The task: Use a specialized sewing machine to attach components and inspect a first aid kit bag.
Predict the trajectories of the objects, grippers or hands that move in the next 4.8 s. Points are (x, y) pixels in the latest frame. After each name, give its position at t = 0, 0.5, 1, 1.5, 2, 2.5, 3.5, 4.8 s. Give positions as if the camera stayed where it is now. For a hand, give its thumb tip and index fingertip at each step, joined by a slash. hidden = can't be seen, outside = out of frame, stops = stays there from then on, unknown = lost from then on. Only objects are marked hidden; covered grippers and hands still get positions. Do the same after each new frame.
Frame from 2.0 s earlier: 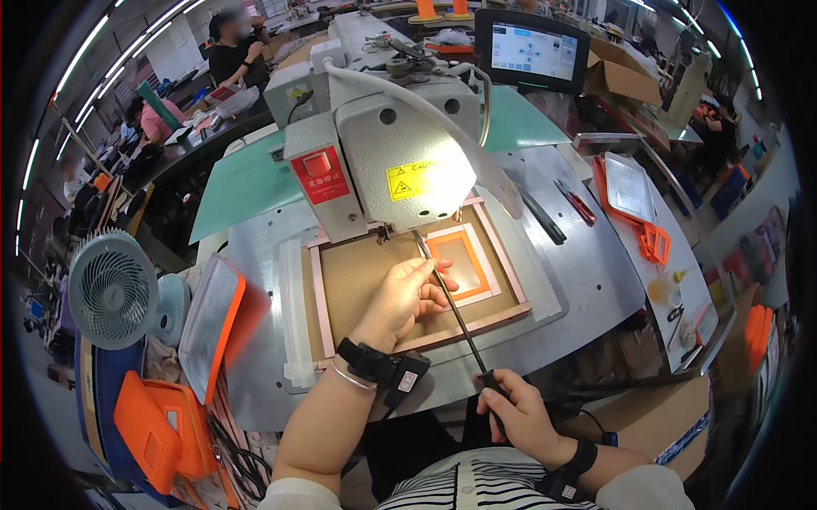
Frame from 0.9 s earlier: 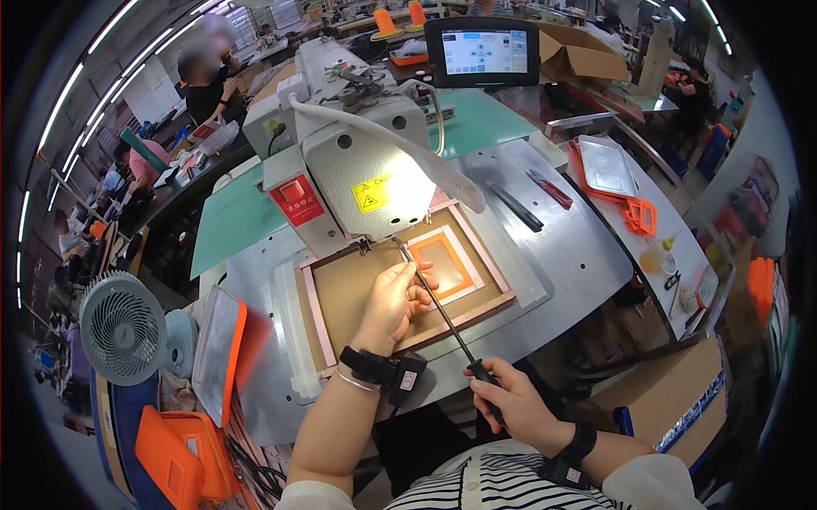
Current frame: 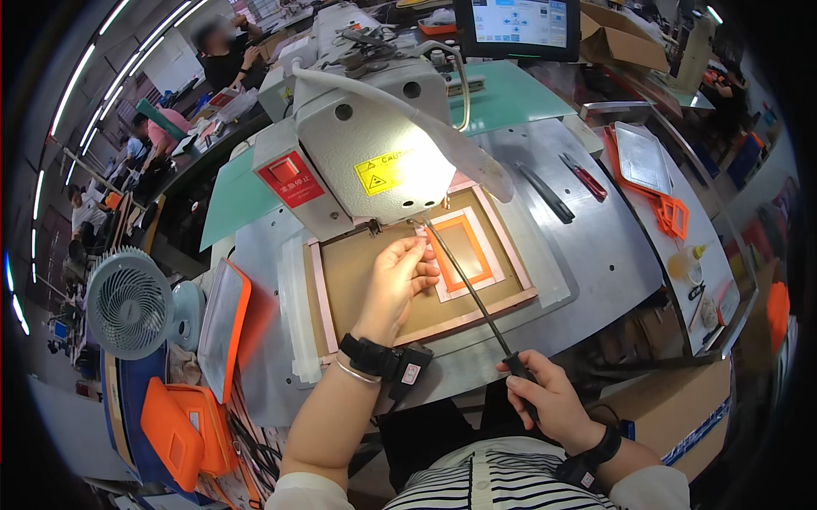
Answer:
long black-handled screwdriver: (489, 321) (470, 330) (463, 330) stops
left hand: (412, 240)/(422, 240) (418, 236)/(431, 237) (425, 237)/(433, 249) (427, 244)/(437, 252) (427, 240)/(433, 252) (421, 241)/(437, 247) (418, 223)/(416, 222) (417, 222)/(423, 220)
right hand: (511, 378)/(502, 373) (498, 371)/(478, 378) (476, 388)/(475, 378) (493, 399)/(456, 403) (492, 387)/(453, 400) (469, 396)/(450, 398) (471, 408)/(468, 390) (475, 379)/(466, 386)

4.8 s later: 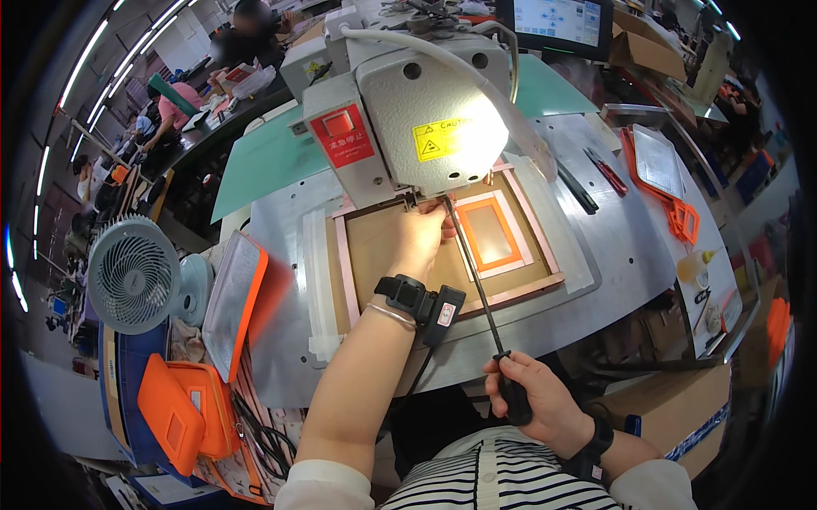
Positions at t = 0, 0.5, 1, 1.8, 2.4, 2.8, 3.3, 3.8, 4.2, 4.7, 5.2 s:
long black-handled screwdriver: (488, 312) (494, 307) (506, 297) (521, 287) (525, 289) (521, 300) (514, 301) (513, 299) (504, 301) stops
left hand: (444, 202)/(450, 201) (450, 200)/(458, 200) (457, 195)/(461, 194) (464, 192)/(460, 191) (460, 191)/(461, 189) (459, 203)/(463, 201) (464, 202)/(472, 210) (463, 200)/(473, 202) (451, 196)/(449, 192) stops
right hand: (501, 361)/(490, 369) (511, 357)/(500, 364) (528, 350)/(520, 357) (543, 344)/(533, 350) (548, 344)/(537, 350) (544, 353)/(533, 357) (536, 352)/(525, 356) (535, 353)/(523, 354) (526, 353)/(514, 356) (518, 362)/(517, 355) (520, 360)/(517, 354)

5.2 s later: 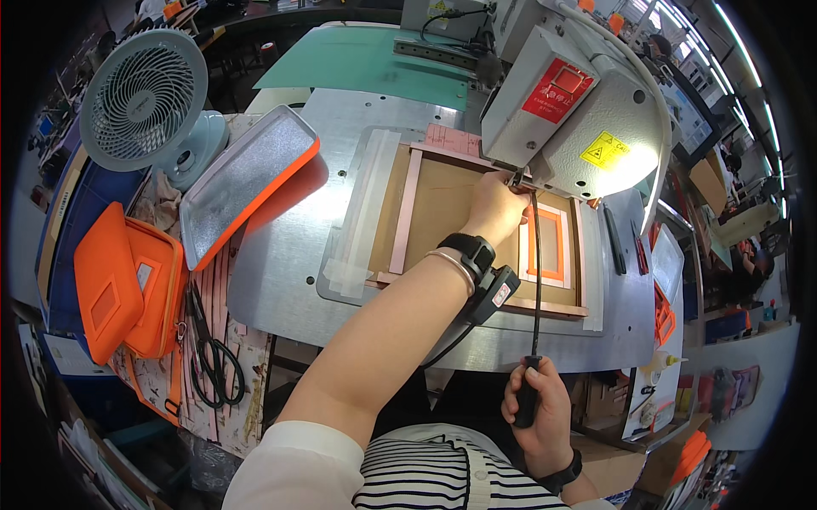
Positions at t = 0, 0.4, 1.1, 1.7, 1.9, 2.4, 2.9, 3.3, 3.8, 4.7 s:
long black-handled screwdriver: (537, 310) (538, 314) (555, 318) (531, 317) (522, 316) (510, 307) (515, 384) (531, 362) (532, 345) (541, 312)
left hand: (529, 192)/(528, 191) (530, 193)/(528, 192) (543, 213)/(543, 224) (529, 217)/(529, 224) (523, 218)/(520, 224) (489, 224)/(490, 219) (487, 194)/(484, 182) (494, 198)/(488, 196) (493, 198)/(486, 201) (529, 234)/(534, 236)
right hand: (531, 370)/(528, 364) (542, 364)/(525, 368) (548, 367)/(540, 370) (519, 393)/(514, 369) (509, 390)/(507, 367) (517, 391)/(514, 367) (565, 415)/(550, 388) (565, 396)/(560, 375) (567, 388)/(561, 363) (542, 387)/(533, 371)

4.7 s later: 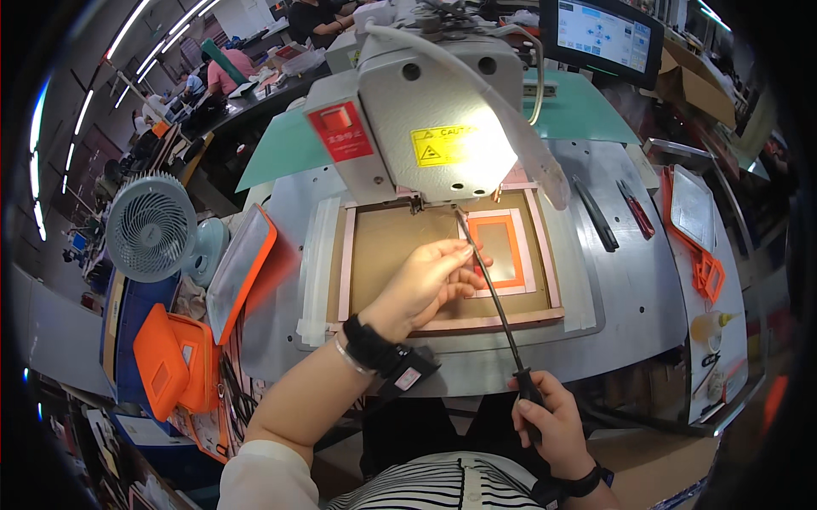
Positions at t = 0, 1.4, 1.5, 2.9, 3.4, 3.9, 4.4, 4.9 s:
long black-handled screwdriver: (506, 325) (485, 330) (484, 330) (474, 340) (479, 334) (473, 339) (474, 340) (479, 332)
left hand: (466, 250)/(481, 249) (463, 242)/(478, 242) (463, 243)/(477, 242) (461, 244)/(469, 260) (463, 237)/(471, 256) (456, 227)/(468, 244) (455, 234)/(473, 240) (454, 234)/(471, 235)
right hand: (518, 405)/(511, 389) (490, 406)/(480, 395) (488, 406)/(478, 395) (462, 421)/(469, 405) (473, 410)/(464, 410) (475, 419)/(459, 412) (489, 406)/(456, 391) (484, 405)/(466, 369)

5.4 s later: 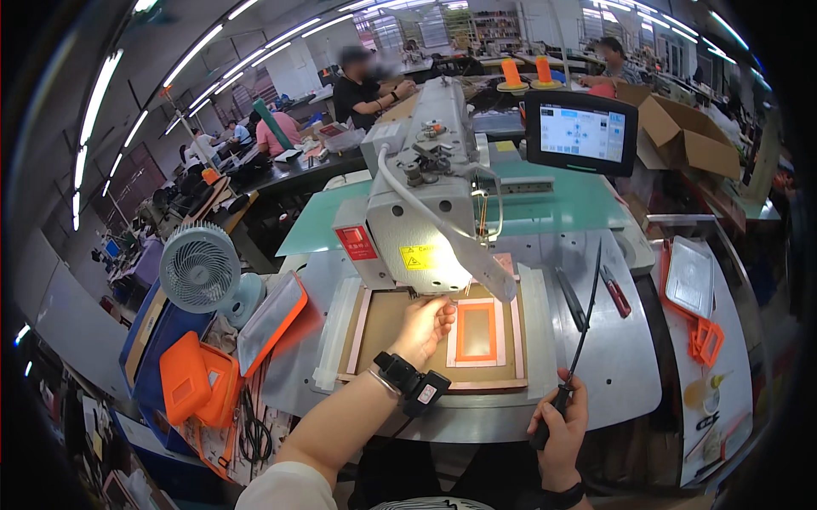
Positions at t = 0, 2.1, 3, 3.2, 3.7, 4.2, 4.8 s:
small metal presser foot: hidden hidden (432, 310) (435, 310) (438, 325) (429, 326) (435, 339)
left hand: (444, 297)/(446, 298) (441, 292)/(448, 300) (431, 310)/(422, 305) (433, 310)/(429, 307) (429, 326)/(427, 321) (418, 329)/(422, 323) (425, 341)/(429, 336)
right hand: (542, 406)/(553, 374) (546, 391)/(553, 364) (545, 391)/(553, 365) (563, 389)/(568, 362) (593, 372)/(584, 328) (448, 146)/(453, 141) (444, 118)/(446, 120)

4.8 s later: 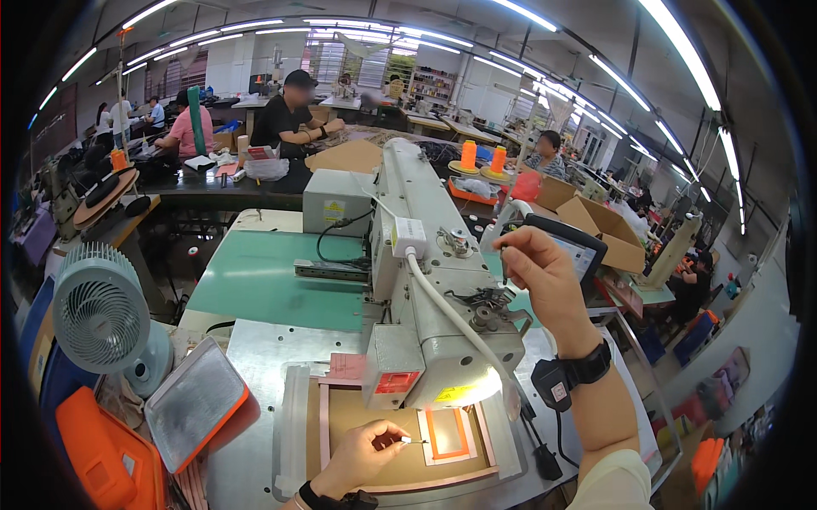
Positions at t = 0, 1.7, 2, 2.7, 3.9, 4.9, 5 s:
second small metal presser foot: hidden hidden hidden (481, 280) (426, 456) (373, 410) (373, 410)
right hand: (506, 253)/(497, 249) (501, 301)/(496, 296) (497, 291)/(491, 288) (495, 291)/(494, 289) (425, 473)/(419, 425) (398, 428)/(401, 425) (397, 427)/(400, 425)

